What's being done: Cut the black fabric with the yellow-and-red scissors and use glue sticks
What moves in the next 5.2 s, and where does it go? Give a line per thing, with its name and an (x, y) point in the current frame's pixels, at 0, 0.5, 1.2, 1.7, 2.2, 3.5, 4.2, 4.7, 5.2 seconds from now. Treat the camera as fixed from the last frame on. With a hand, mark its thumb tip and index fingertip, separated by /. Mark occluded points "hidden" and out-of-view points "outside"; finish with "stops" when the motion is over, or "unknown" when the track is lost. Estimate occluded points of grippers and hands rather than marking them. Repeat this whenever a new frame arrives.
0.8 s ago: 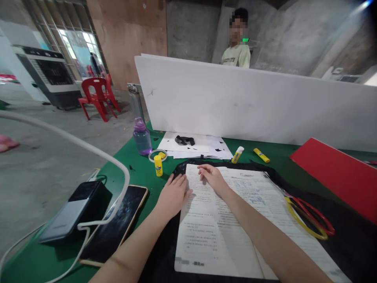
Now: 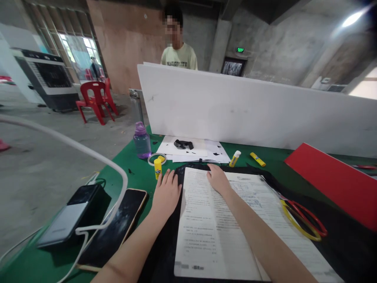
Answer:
left hand: (180, 184)/(178, 175) (189, 192)/(191, 183) (188, 193)/(190, 184) (187, 192)/(185, 181) (187, 192)/(185, 180) (188, 191)/(188, 179) (195, 178)/(200, 167) (200, 179)/(198, 171) (199, 178)/(198, 171)
right hand: (209, 171)/(208, 164) (210, 171)/(208, 162) (209, 172)/(208, 162) (208, 172)/(202, 167) (206, 175)/(198, 169) (200, 183)/(193, 176) (200, 184)/(197, 180) (205, 180)/(199, 171) (205, 179)/(200, 170)

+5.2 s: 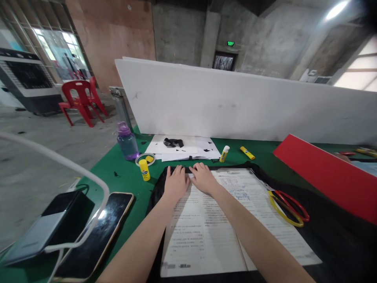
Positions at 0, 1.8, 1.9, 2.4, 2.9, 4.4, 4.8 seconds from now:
uncapped yellow glue stick with white tip: (224, 154) (224, 154) (224, 154) (224, 154) (222, 152) (202, 140) (190, 156)
large black fabric sheet: (163, 177) (160, 182) (160, 182) (159, 184) (160, 182) (158, 184) (158, 185)
left hand: (187, 176)/(186, 169) (187, 176)/(185, 168) (187, 176)/(185, 169) (187, 175)/(185, 168) (187, 175)/(186, 169) (183, 173)/(182, 175) (183, 173)/(182, 175)
right hand: (193, 177)/(189, 168) (190, 178)/(188, 168) (191, 178)/(190, 167) (209, 164)/(210, 156) (219, 159)/(218, 154) (199, 144)/(204, 137) (186, 156)/(191, 156)

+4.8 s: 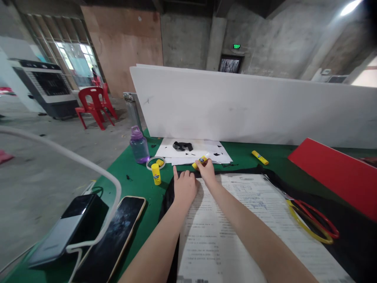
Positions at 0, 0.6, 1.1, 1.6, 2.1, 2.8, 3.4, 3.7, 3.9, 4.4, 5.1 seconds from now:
uncapped yellow glue stick with white tip: (201, 160) (201, 162) (196, 165) (194, 165) (206, 166) (223, 167) (224, 168) (222, 166) (209, 163) (187, 165) (181, 165)
left hand: (195, 178)/(194, 180) (195, 180)/(194, 177) (195, 180)/(193, 175) (194, 179)/(193, 175) (193, 180)/(195, 176) (194, 181)/(195, 176) (209, 186)/(208, 177) (210, 189)/(210, 180) (210, 189)/(210, 180) (208, 190)/(207, 181) (207, 191)/(211, 180)
right hand: (197, 160)/(202, 160) (196, 162)/(202, 161) (193, 166)/(197, 162) (192, 169)/(195, 163) (205, 169)/(208, 164) (221, 170)/(224, 165) (221, 170)/(223, 165) (219, 168)/(222, 164) (206, 166)/(208, 163) (186, 170)/(189, 166) (180, 169)/(183, 164)

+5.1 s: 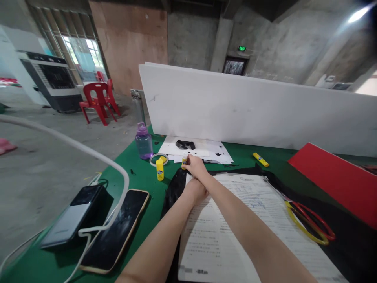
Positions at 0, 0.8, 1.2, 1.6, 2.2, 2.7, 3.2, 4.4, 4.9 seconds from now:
uncapped yellow glue stick with white tip: (184, 162) (188, 157) (200, 160) (198, 163) (215, 165) (224, 159) (218, 169) stops
large black fabric sheet: (177, 181) (177, 181) (177, 181) (177, 181) (177, 181) (177, 181) (177, 181) (177, 189) (178, 187)
left hand: (209, 189)/(212, 179) (208, 191)/(213, 181) (211, 188)/(212, 182) (200, 176)/(199, 174) (200, 178)/(198, 180) (199, 178)/(198, 180) (200, 177)/(199, 178) (169, 188)/(167, 187) (172, 178)/(172, 181)
right hand: (183, 166)/(186, 162) (184, 161)/(187, 158) (197, 161)/(200, 160) (197, 167)/(199, 164) (213, 169)/(215, 166) (220, 162)/(223, 161) (215, 171)/(218, 170) stops

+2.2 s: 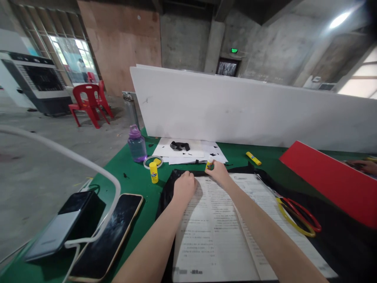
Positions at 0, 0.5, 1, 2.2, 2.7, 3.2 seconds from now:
uncapped yellow glue stick with white tip: (209, 165) (218, 159) (213, 169) stops
large black fabric sheet: (169, 183) (169, 183) (169, 183) (172, 191) (173, 189) (175, 190)
left hand: (194, 179)/(192, 181) (194, 179)/(193, 181) (194, 178)/(194, 179) (164, 191)/(162, 189) (166, 181)/(167, 183) (175, 202)/(170, 197)
right hand: (208, 169)/(209, 166) (214, 162)/(217, 161) (210, 171)/(212, 170) stops

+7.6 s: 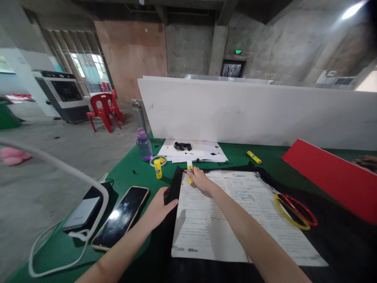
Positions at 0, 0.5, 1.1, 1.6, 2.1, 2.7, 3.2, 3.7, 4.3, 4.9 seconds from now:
uncapped yellow glue stick with white tip: (190, 172) (187, 171) (189, 168) (196, 164) (200, 163) (195, 166) (197, 164) (196, 161) (191, 166) (183, 169)
large black fabric sheet: (176, 184) (175, 181) (176, 179) (186, 173) (189, 172) (189, 180) (191, 177) (192, 175) (185, 177) (182, 184)
left hand: (176, 198)/(171, 189) (170, 179)/(171, 180) (173, 176)/(172, 179) (186, 180)/(186, 186) (193, 180)/(193, 184) (185, 177)/(190, 177) (194, 182)/(189, 172) (196, 181)/(190, 172) (203, 197)/(196, 184) (204, 197)/(198, 187)
right hand: (188, 172)/(189, 174) (185, 171)/(188, 174) (188, 165)/(185, 166) (198, 158)/(192, 163) (202, 158)/(198, 162) (193, 163)/(192, 163) (196, 161)/(195, 163) (194, 162)/(195, 159) (189, 166)/(190, 165) (181, 175)/(183, 173)

